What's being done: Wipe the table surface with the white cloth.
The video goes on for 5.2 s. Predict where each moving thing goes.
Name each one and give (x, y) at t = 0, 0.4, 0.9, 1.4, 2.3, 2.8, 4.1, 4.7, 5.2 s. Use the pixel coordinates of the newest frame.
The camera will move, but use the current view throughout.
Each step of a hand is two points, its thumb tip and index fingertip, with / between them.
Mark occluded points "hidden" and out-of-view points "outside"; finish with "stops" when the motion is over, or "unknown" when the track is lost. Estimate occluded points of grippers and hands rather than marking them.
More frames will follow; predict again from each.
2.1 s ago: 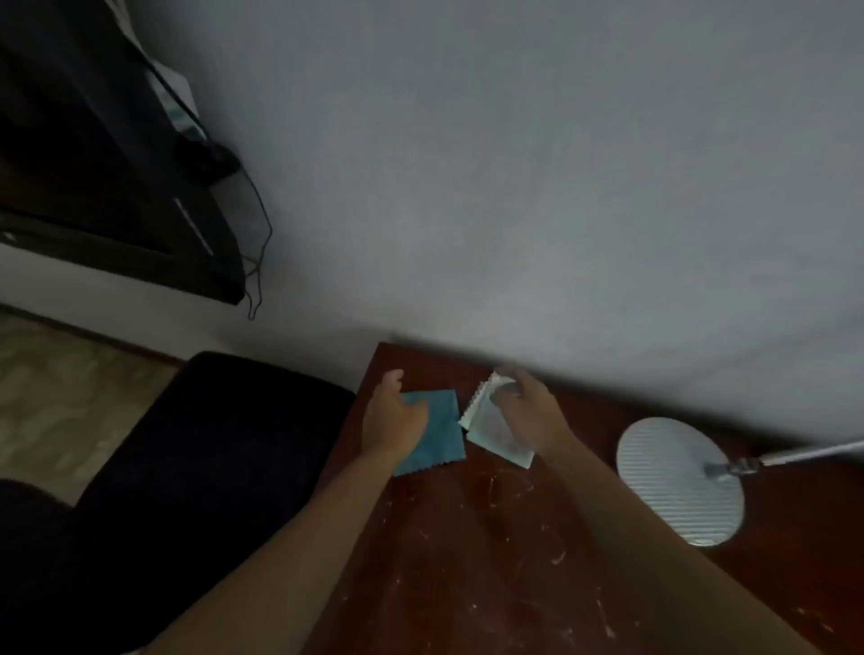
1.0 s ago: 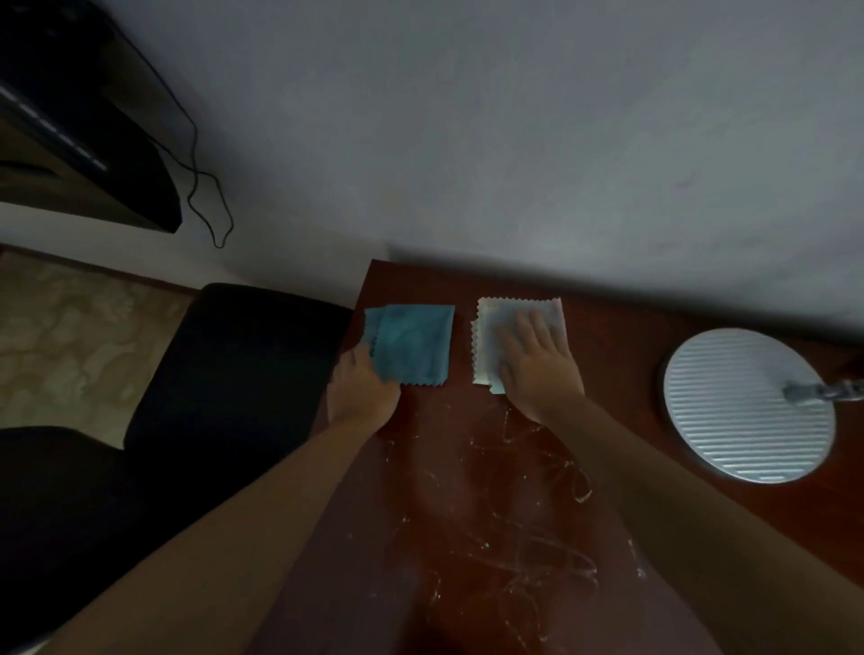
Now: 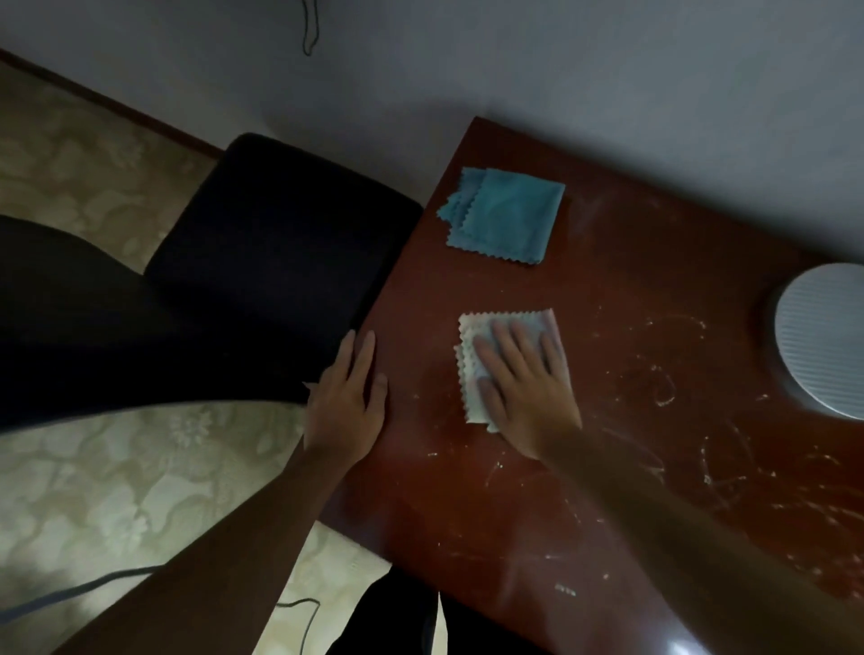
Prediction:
white cloth: (513, 370) (458, 377) (430, 395) (442, 357) (474, 360) (523, 342) (524, 438) (529, 377) (504, 390)
left hand: (382, 372)/(369, 332) (367, 373)/(365, 336) (359, 367)/(347, 343) (359, 363)/(346, 343) (371, 368)/(348, 351) (373, 370)/(348, 350) (389, 385)/(389, 342) (374, 403)/(351, 363) (365, 397)/(339, 357)
right hand: (484, 377)/(484, 336) (437, 391)/(427, 352) (413, 416)/(398, 377) (421, 375)/(407, 339) (450, 382)/(435, 345) (488, 344)/(496, 301) (500, 446)/(496, 400) (499, 385)/(506, 339) (473, 391)/(488, 347)

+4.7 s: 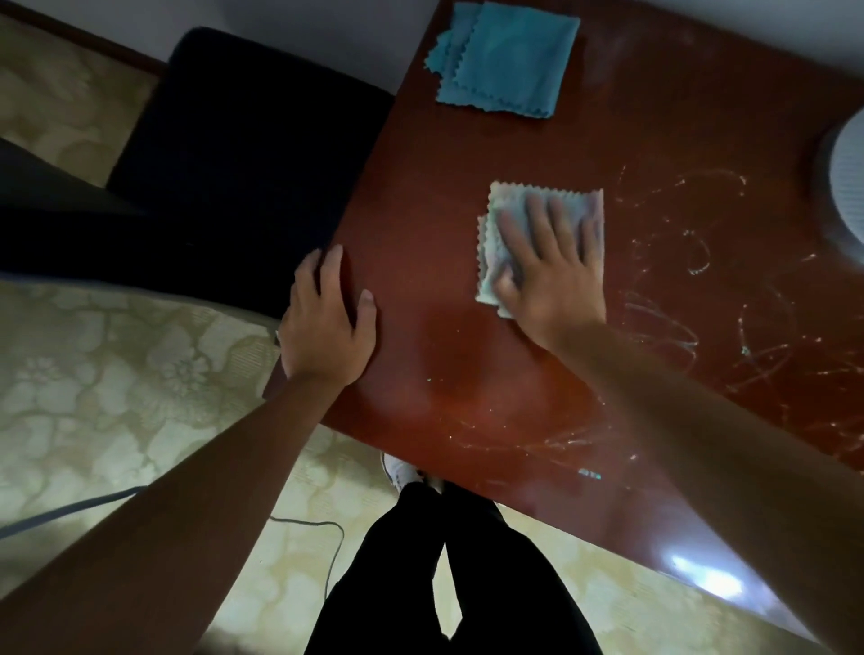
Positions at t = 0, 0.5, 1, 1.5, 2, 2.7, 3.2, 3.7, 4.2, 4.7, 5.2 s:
white cloth: (543, 251) (514, 266) (456, 273) (445, 278) (504, 238) (608, 172) (639, 110) (651, 96) (699, 130) (694, 184) (667, 204)
left hand: (367, 292)/(336, 250) (355, 285)/(322, 244) (348, 280)/(326, 247) (362, 289)/(325, 246) (358, 293)/(326, 250) (525, 212)/(502, 175) stops
right hand: (509, 262)/(514, 212) (480, 269)/(493, 221) (416, 269)/(436, 224) (408, 277)/(426, 231) (470, 235)/(484, 189) (579, 194)/(569, 159) (620, 118)/(607, 87) (624, 108)/(615, 74) (667, 142)/(664, 94) (664, 193)/(654, 150) (633, 225)/(627, 175)

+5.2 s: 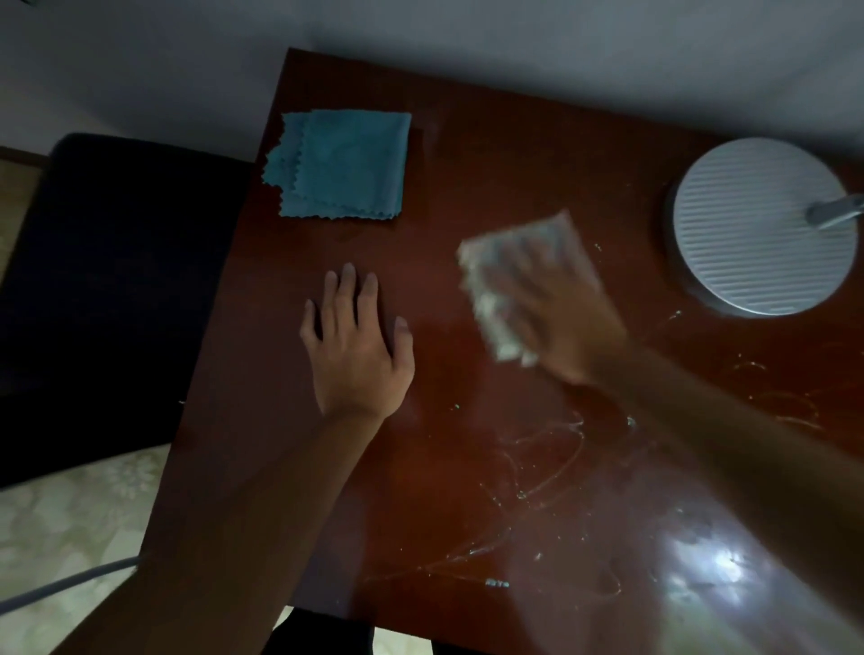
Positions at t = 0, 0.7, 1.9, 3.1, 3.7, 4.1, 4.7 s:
white cloth: (528, 285) (541, 180) (529, 427) (613, 134) (594, 166) (554, 301) (561, 251)
left hand: (393, 317)/(363, 278) (394, 317)/(363, 278) (456, 407)/(457, 363) (517, 321)/(506, 276) (515, 321)/(505, 280) (446, 370)/(446, 326) (443, 398)/(443, 349)
right hand: (501, 309)/(485, 261) (498, 185)/(499, 141) (493, 442)/(483, 388) (582, 128)/(594, 96) (562, 163)/(566, 124) (521, 308)/(513, 263) (526, 254)/(527, 205)

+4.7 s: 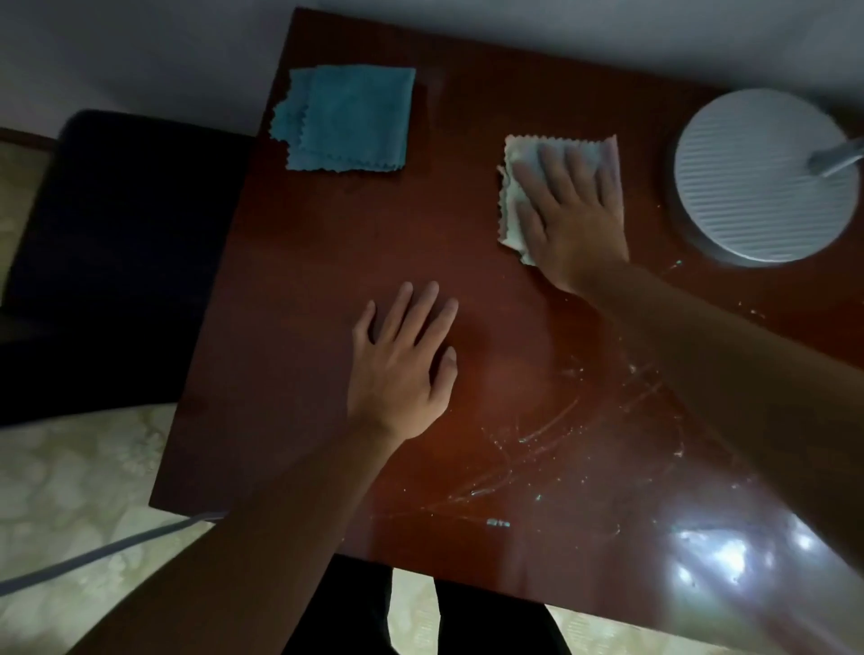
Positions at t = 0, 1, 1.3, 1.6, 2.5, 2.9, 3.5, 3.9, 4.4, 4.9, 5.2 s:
white cloth: (562, 200) (595, 304) (531, 439) (616, 324) (510, 454) (422, 473) (420, 468) (449, 528) (444, 539) (444, 540) (566, 481)
left hand: (446, 346)/(445, 299) (444, 351)/(440, 305) (451, 396)/(458, 342) (442, 413)/(455, 367) (441, 415)/(453, 370) (327, 415)/(323, 370) (324, 422)/(323, 371) stops
right hand: (527, 201)/(528, 156) (559, 300)/(570, 252) (494, 446)/(502, 390) (580, 318)/(597, 271) (475, 459)/(475, 403) (388, 489)/(379, 437) (389, 485)/(378, 433) (408, 543)/(405, 486) (403, 546)/(415, 488) (403, 541)/(426, 487) (532, 465)/(565, 419)

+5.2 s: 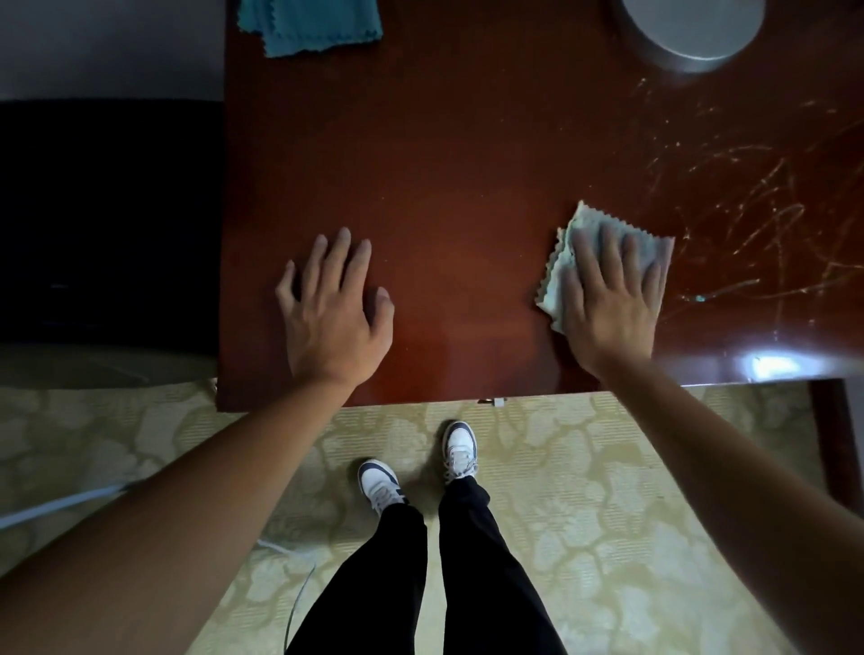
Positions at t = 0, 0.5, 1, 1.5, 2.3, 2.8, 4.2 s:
white cloth: (605, 277) (553, 237) (438, 203) (458, 172) (432, 181) (288, 152) (548, 103)
left hand: (377, 287)/(359, 243) (376, 287)/(356, 243) (369, 281)/(348, 242) (366, 281)/(344, 241) (364, 282)/(341, 240) (364, 282)/(335, 238) (493, 145)/(486, 111)
right hand: (574, 269)/(588, 230) (521, 235)/(526, 192) (409, 215)/(393, 180) (427, 187)/(412, 151) (401, 196)/(391, 155) (261, 173)/(236, 146) (521, 101)/(527, 67)

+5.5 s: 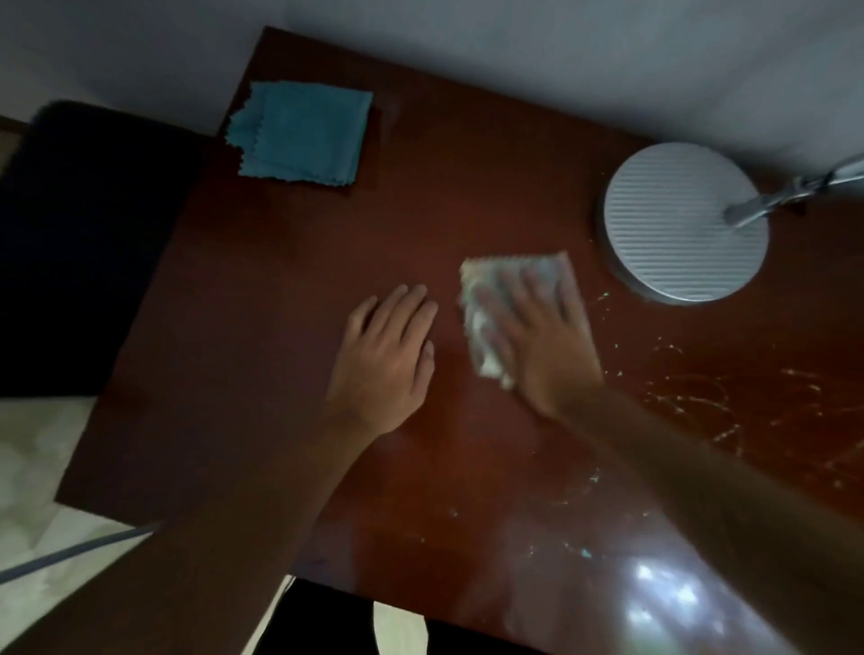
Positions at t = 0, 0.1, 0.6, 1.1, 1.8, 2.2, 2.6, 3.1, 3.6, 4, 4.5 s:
white cloth: (524, 319) (543, 265) (524, 308) (535, 385) (422, 528) (421, 538) (439, 494) (467, 527) (531, 578) (668, 532) (713, 442)
left hand: (424, 338)/(424, 302) (429, 375)/(431, 336) (424, 390)/(425, 350) (417, 399)/(424, 358) (345, 458)/(355, 409) (344, 464)/(353, 412) (344, 462)/(352, 413) (363, 468)/(384, 437) (519, 484)/(531, 439) (539, 483)/(537, 430) (535, 479)/(532, 430)
right hand: (493, 324)/(482, 281) (513, 263)/(514, 220) (490, 304)/(501, 261) (495, 379)/(514, 336) (381, 537)/(392, 479) (376, 547)/(389, 490) (402, 484)/(430, 437) (431, 511)/(460, 464) (494, 560)/(518, 510) (631, 510)/(660, 469) (676, 428)/(695, 384)

